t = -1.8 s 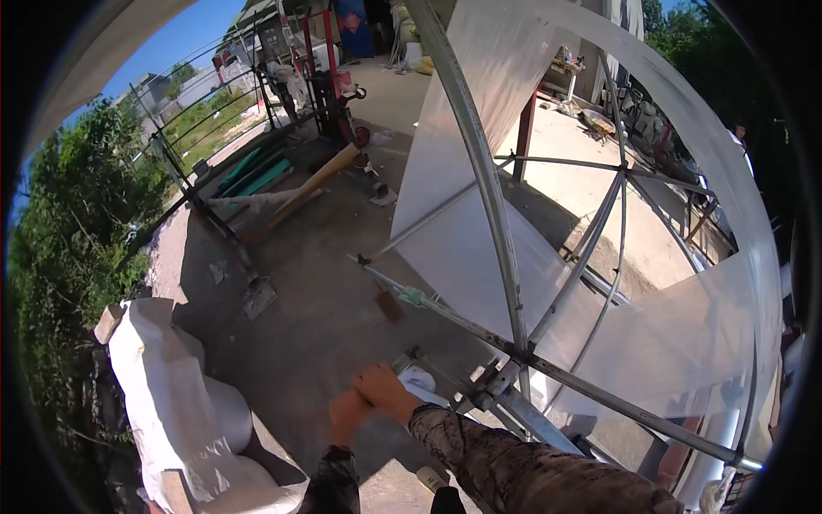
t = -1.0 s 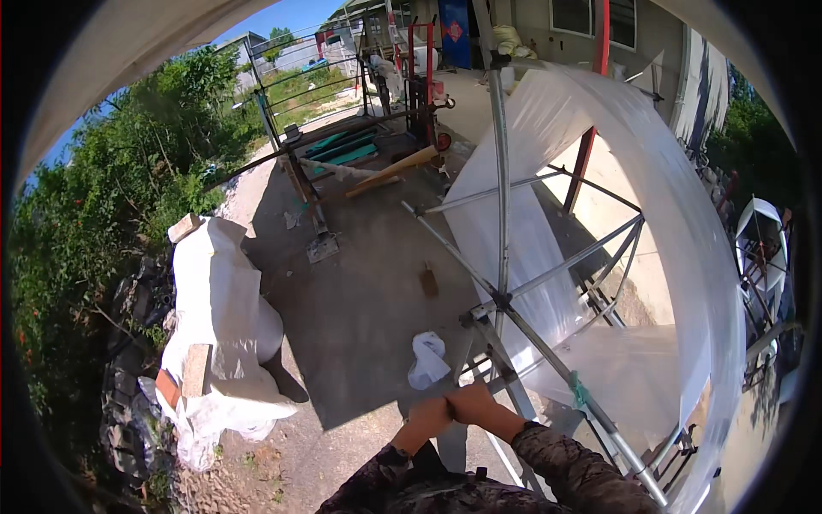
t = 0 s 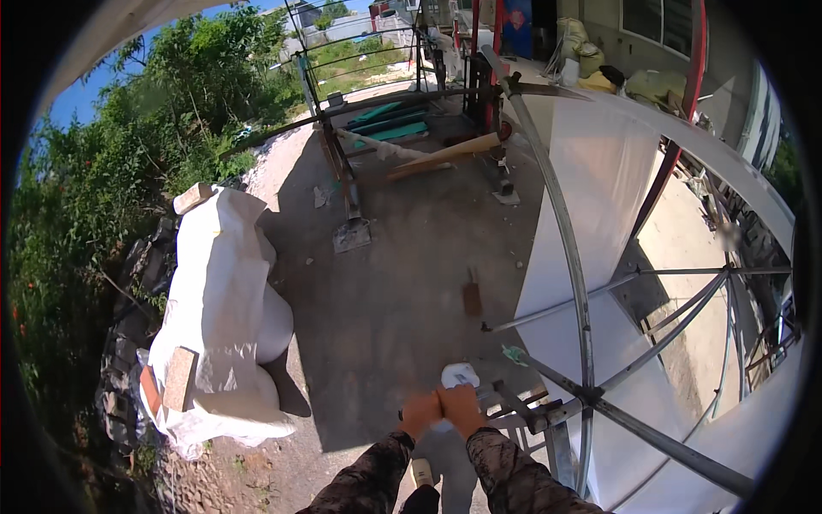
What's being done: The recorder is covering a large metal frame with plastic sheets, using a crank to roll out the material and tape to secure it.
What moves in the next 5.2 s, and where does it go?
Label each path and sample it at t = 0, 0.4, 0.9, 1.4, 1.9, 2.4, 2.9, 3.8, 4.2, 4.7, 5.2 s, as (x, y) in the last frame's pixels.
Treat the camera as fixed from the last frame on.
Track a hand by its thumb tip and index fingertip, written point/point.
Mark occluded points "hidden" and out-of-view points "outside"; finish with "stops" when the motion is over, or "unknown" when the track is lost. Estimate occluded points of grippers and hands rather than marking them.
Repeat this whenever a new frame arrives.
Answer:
metal crank handle: (485, 400) (523, 485) (555, 390) (484, 381) (537, 497) (512, 328) (495, 436) (481, 339) (501, 467) (550, 386) (478, 413)
spoked metal reel frame: (668, 334) (688, 333) (723, 356) (665, 336) (684, 348) (680, 342) (675, 325) (674, 326) (671, 331) (713, 347) (661, 334)
translucent white plastic sheet: (604, 315) (611, 362) (635, 383) (569, 309) (622, 398) (599, 322) (605, 355) (607, 343) (608, 341) (647, 351) (593, 331)
left hand: (439, 407)/(435, 405) (472, 501)/(469, 497) (453, 415)/(452, 405) (438, 397)/(434, 395) outside/(473, 513) (439, 360)/(432, 352) (456, 452)/(452, 449) (426, 359)/(419, 353) (463, 477)/(458, 475) (453, 418)/(446, 411) (440, 430)/(435, 427)
right hand: (442, 398)/(443, 397) (479, 501)/(481, 496) (468, 397)/(474, 400) (441, 389)/(444, 387) (488, 509)/(489, 506) (444, 343)/(445, 337) (458, 445)/(458, 440) (432, 346)/(432, 342) (464, 467)/(463, 462) (466, 404)/(467, 400) (441, 422)/(441, 418)

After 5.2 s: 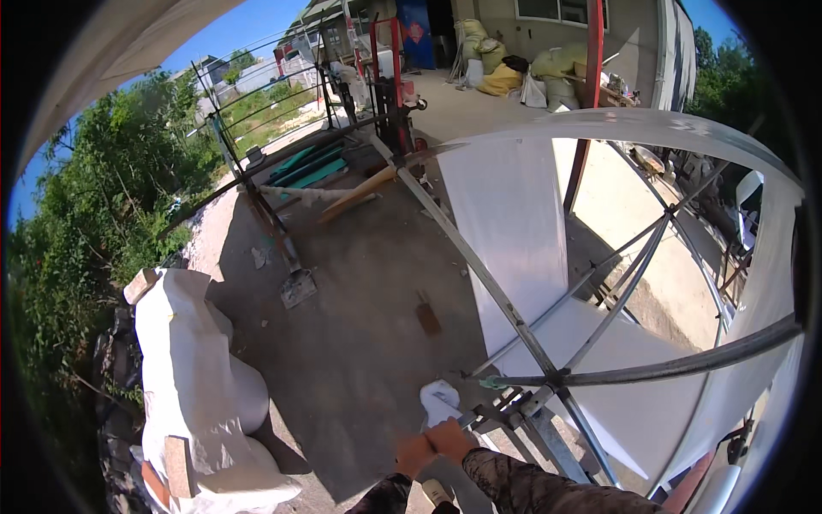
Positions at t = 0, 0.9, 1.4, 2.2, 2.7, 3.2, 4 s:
metal crank handle: (466, 421) (442, 344) (524, 480) (442, 379) (541, 486) (435, 347) (551, 456)
spoked metal reel frame: (620, 296) (626, 300) (632, 296) (622, 304) (635, 298) (623, 297) (648, 313)
translucent white plastic sheet: (552, 315) (565, 335) (577, 337) (568, 320) (598, 360) (569, 317) (597, 352)
left hand: (436, 447)/(430, 445) (393, 380)/(385, 377) (486, 508)/(482, 503) (408, 410)/(400, 402) outside (382, 383)/(374, 378) (478, 507)/(464, 503)
right hand: (434, 440)/(433, 436) (397, 368)/(396, 365) (489, 496)/(486, 492) (404, 392)/(403, 391) outside/(494, 513) (386, 371)/(386, 367) (485, 496)/(486, 491)

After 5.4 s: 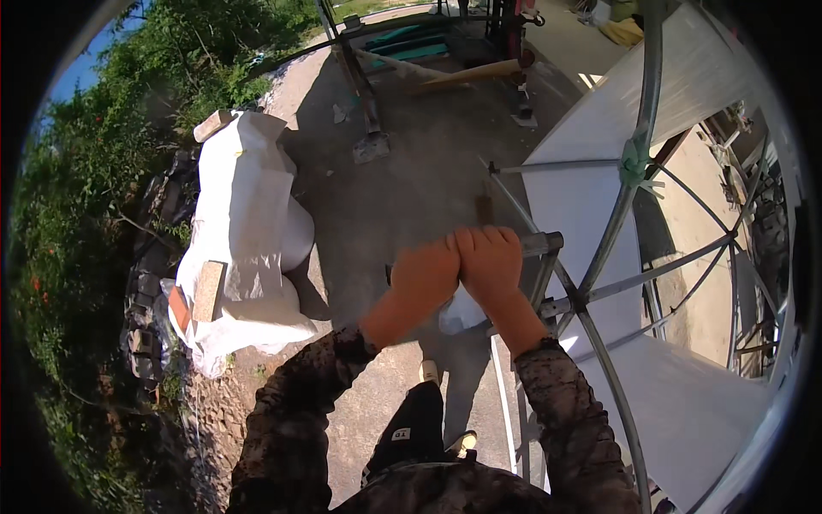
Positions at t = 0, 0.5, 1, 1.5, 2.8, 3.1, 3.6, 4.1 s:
metal crank handle: (530, 244) (500, 334) (560, 350) (490, 274) (502, 310) (524, 389) (526, 235) (503, 340)
spoked metal reel frame: (665, 267) (667, 269) (669, 298) (657, 269) (657, 273) (663, 270) (667, 273) (679, 267)
translucent white plastic sheet: (610, 283) (603, 296) (612, 323) (587, 260) (567, 267) (605, 294) (601, 257) (615, 284)
left hand: (447, 266)/(445, 258) (460, 348)/(456, 344) (478, 370)/(471, 362) (443, 289)/(440, 286) (456, 317)/(455, 311) (473, 405)/(473, 402) (451, 258)/(446, 250) (462, 353)/(459, 350)
right hand: (464, 245)/(465, 244) (467, 340)/(466, 336) (490, 351)/(493, 350) (449, 276)/(449, 271) (461, 311)/(464, 307) (483, 401)/(483, 396) (459, 237)/(457, 232) (466, 341)/(466, 338)

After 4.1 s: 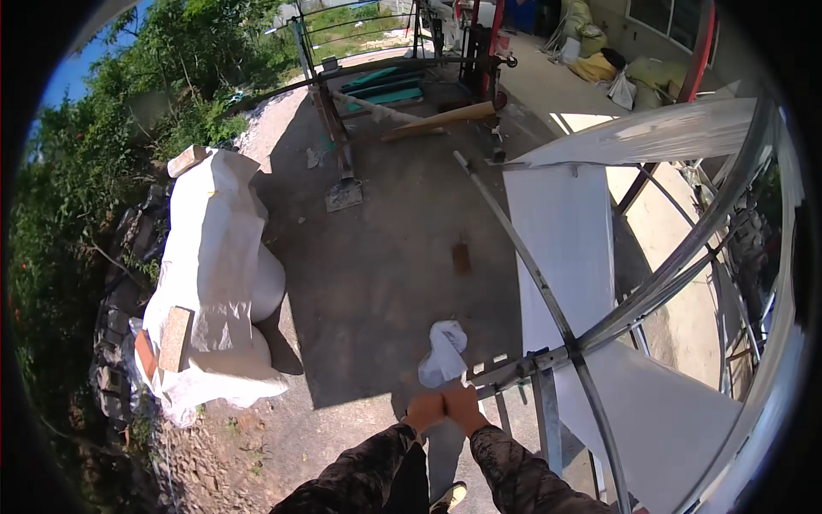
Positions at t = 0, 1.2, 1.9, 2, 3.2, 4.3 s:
metal crank handle: (484, 392) (475, 386) (485, 272) (473, 276) (468, 278) (509, 287)
translucent white plastic sheet: (597, 321) (582, 322) (598, 297) (587, 285) (577, 294) (596, 300)
left hand: (443, 409)/(439, 406) (438, 402)/(432, 401) (411, 309)/(408, 300) (406, 305)/(403, 297) (409, 306)/(403, 298) (428, 319)/(417, 309)
right hand: (445, 397)/(445, 393) (438, 391)/(438, 387) (423, 290)/(421, 282) (418, 288)/(416, 281) (418, 287)/(418, 280) (435, 298)/(435, 294)

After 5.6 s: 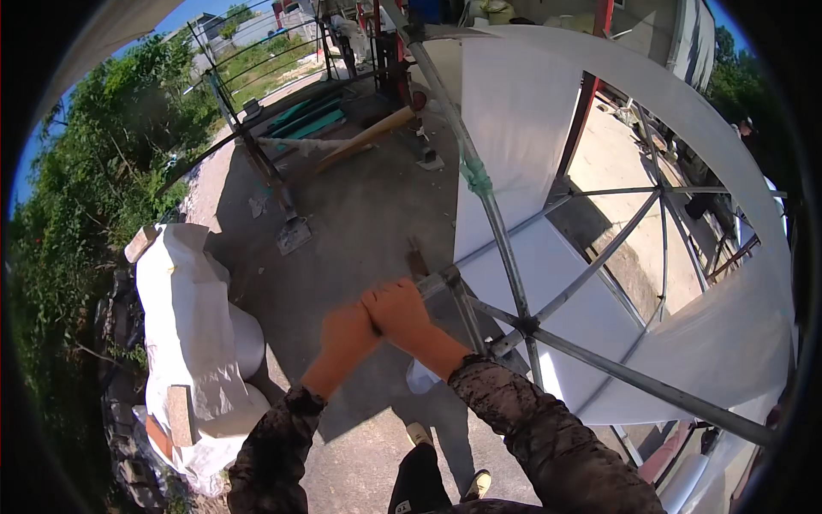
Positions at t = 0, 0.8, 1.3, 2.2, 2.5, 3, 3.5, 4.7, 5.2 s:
metal crank handle: (430, 285) (522, 428) (426, 286) (495, 398) (419, 288) (455, 388) (487, 387) (504, 418) (410, 297)
spoked metal reel frame: (604, 254) (620, 268) (594, 254) (618, 278) (614, 253) (600, 253) (633, 269) (621, 269) (599, 261)
translucent white plastic sheet: (546, 270) (578, 318) (544, 277) (571, 320) (560, 277) (545, 280) (584, 310) (566, 294) (540, 276)
left hand: (375, 327)/(365, 321) (471, 462)/(459, 457) (370, 326)/(361, 322) (437, 440)/(426, 432) (367, 329)/(357, 317) (430, 416)/(421, 408) (437, 431)/(426, 416) (455, 454)/(444, 443) (368, 328)/(361, 312)
right hand: (375, 313)/(373, 307) (469, 455)/(466, 447) (369, 307)/(369, 304) (441, 431)/(441, 423) (367, 313)/(367, 308) (424, 402)/(424, 397) (434, 419)/(435, 412) (454, 445)/(454, 438) (368, 314)/(367, 309)

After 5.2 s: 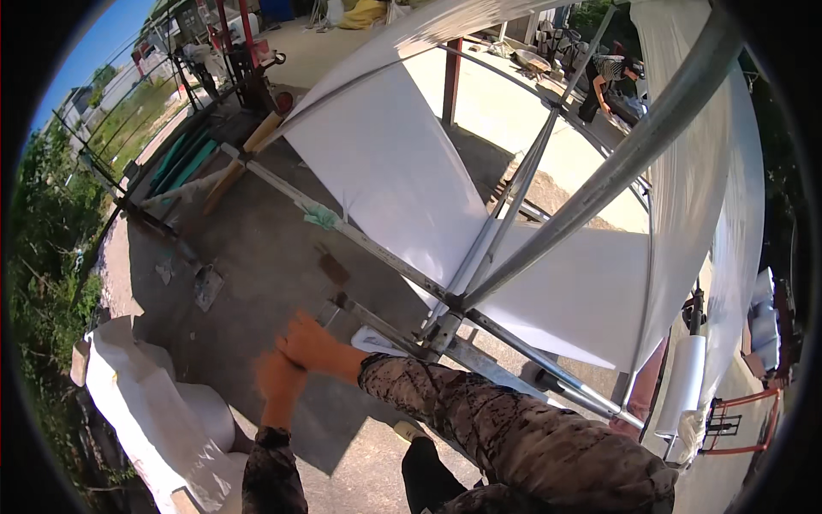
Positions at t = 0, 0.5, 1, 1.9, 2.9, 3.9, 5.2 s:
metal crank handle: (326, 314) (446, 397) (382, 342) (445, 405) (401, 366) (336, 305) (324, 318)
spoked metal reel frame: (516, 199) (511, 183) (564, 188) (518, 182) (513, 192) (497, 214) (506, 198)
translucent white plastic sheet: (456, 238) (469, 244) (516, 261) (462, 224) (461, 246) (442, 268) (460, 248)
left hand: (299, 363)/(285, 349) (429, 435)/(418, 433) (340, 419)/(321, 401) (430, 449)/(422, 438) (383, 400)/(377, 401) (305, 365)/(298, 361) (299, 365)/(287, 360)
right hand: (292, 351)/(288, 346) (418, 424)/(416, 421) (329, 407)/(329, 400) (412, 432)/(411, 429) (376, 395)/(375, 392) (300, 350)/(298, 348) (291, 353)/(290, 350)

